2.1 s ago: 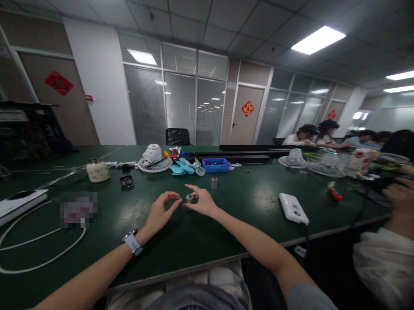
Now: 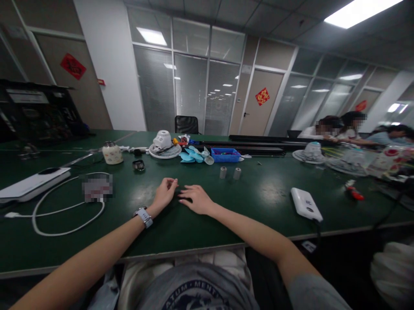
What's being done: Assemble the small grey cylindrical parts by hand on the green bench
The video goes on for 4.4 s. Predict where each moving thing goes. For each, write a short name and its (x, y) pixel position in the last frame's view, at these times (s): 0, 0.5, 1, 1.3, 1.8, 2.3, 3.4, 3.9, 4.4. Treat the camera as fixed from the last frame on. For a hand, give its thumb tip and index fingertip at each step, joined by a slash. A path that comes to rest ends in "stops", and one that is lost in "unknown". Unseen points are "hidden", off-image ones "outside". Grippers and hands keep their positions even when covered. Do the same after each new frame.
small grey metal cylinder: (223, 173) (223, 173) (223, 173) (223, 173) (223, 172) (197, 186) (225, 172) stops
left hand: (177, 180)/(174, 182) (180, 183)/(177, 183) (180, 184)/(178, 184) (181, 184)/(178, 185) (181, 185)/(179, 185) (189, 183)/(189, 179) (185, 194)/(184, 187) (172, 181)/(173, 180) (173, 184)/(176, 184)
right hand: (182, 199)/(178, 195) (216, 169)/(213, 165) (240, 167)/(239, 163) (239, 168)/(238, 166) (223, 171)/(228, 168) (196, 187)/(200, 184) (222, 170)/(227, 170) (188, 190)/(187, 181) (218, 166)/(214, 163)

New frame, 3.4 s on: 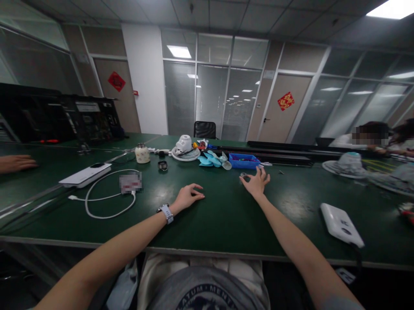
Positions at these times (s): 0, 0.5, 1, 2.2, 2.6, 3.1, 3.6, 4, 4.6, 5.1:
small grey metal cylinder: (258, 181) (258, 181) hidden hidden hidden (237, 176) (217, 193) (212, 193) (263, 179) (260, 180)
left hand: (204, 196)/(203, 190) (193, 182)/(193, 181) (193, 185)/(196, 185) (195, 187)/(197, 187) (195, 187)/(198, 187) (203, 187)/(204, 185) (215, 189)/(216, 183) (206, 194)/(205, 184) (206, 197)/(205, 187) (191, 183)/(196, 186)
right hand: (241, 176)/(246, 176) (207, 193)/(206, 184) (237, 171)/(233, 168) (245, 172)/(242, 169) (250, 173)/(253, 167) (230, 179)/(233, 168) (209, 200)/(210, 180) (208, 201)/(211, 179) (259, 180)/(266, 174) (204, 197)/(202, 190)

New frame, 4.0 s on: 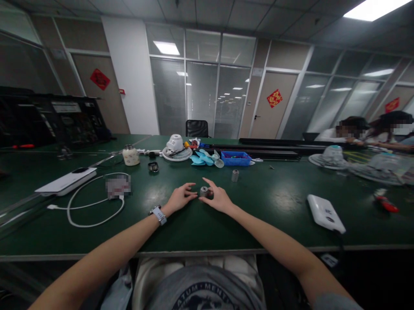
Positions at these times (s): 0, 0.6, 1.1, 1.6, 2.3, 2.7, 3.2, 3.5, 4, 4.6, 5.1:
small grey metal cylinder: (205, 192) (255, 175) stops
left hand: (199, 194)/(198, 183) (199, 196)/(198, 186) (183, 184)/(189, 186) (185, 186)/(189, 193) stops
right hand: (201, 200)/(203, 178) (251, 176)/(257, 170) (197, 197)/(195, 190) (246, 166)/(242, 162) (254, 170)/(251, 168) (256, 171)/(252, 168) (256, 172)/(253, 167) (255, 172)/(251, 166) (256, 170)/(253, 166) (255, 171)/(251, 168) (231, 172)/(237, 171)

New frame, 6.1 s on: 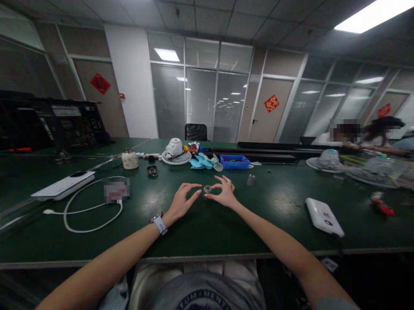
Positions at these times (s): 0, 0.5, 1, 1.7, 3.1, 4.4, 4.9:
small grey metal cylinder: (207, 190) (204, 197) (200, 199) (236, 177) stops
left hand: (199, 192)/(201, 186) (204, 195)/(205, 192) (195, 197)/(193, 193) (188, 187)/(190, 195) stops
right hand: (206, 195)/(210, 191) (200, 204)/(206, 199) (198, 204)/(200, 192) (233, 176)/(235, 169) (233, 176)/(236, 169) (238, 174)/(240, 167) (248, 177)/(252, 173)

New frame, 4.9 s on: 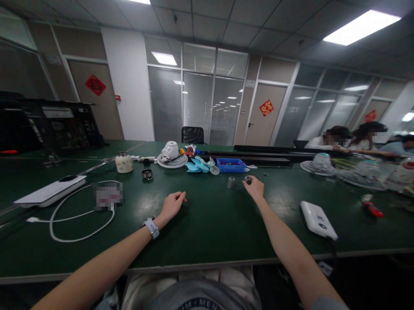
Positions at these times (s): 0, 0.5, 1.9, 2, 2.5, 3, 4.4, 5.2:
small grey metal cylinder: (231, 183) (231, 183) (231, 183) (231, 183) (231, 183) (231, 183) (231, 183) (207, 195)
small grey metal cylinder: (248, 181) (201, 201) (248, 177) (247, 182) stops
left hand: (186, 192)/(185, 202) (197, 200)/(196, 193) (189, 196)/(187, 190) (187, 193)/(186, 190) (180, 186)/(178, 188) (182, 188)/(180, 190) (184, 190)/(182, 192) (195, 195)/(190, 187)
right hand: (244, 181)/(248, 177) (193, 209)/(192, 198) (244, 177)/(251, 170) (245, 182)/(251, 174) (200, 194)/(198, 190) (187, 206)/(186, 204) (249, 179)/(248, 179) (206, 195)/(211, 190)

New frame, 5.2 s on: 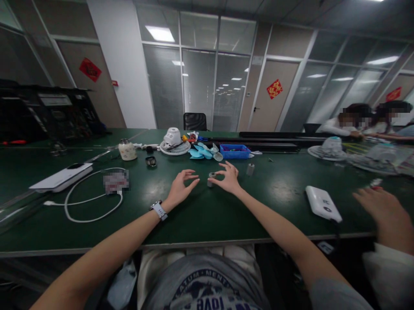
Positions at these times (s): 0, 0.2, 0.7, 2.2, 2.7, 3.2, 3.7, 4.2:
small grey metal cylinder: (211, 180) (203, 183) (201, 185) (235, 167) (235, 167) (235, 167) (235, 167) hidden
small grey metal cylinder: (250, 170) (250, 170) (250, 170) (250, 170) (250, 170) (250, 170) (250, 170) (241, 169)
left hand: (199, 180)/(194, 173) (201, 181)/(198, 172) (197, 182)/(193, 174) (184, 180)/(190, 187) (186, 180)/(190, 189) (187, 181)/(190, 189) (187, 181)/(184, 189) (202, 184)/(203, 184)
right hand: (210, 180)/(215, 176) (199, 189)/(202, 183) (199, 190)/(203, 183) (211, 171)/(209, 170) (237, 161)/(237, 161) (237, 161)/(236, 162) (246, 169)/(249, 159) (233, 172)/(238, 162)

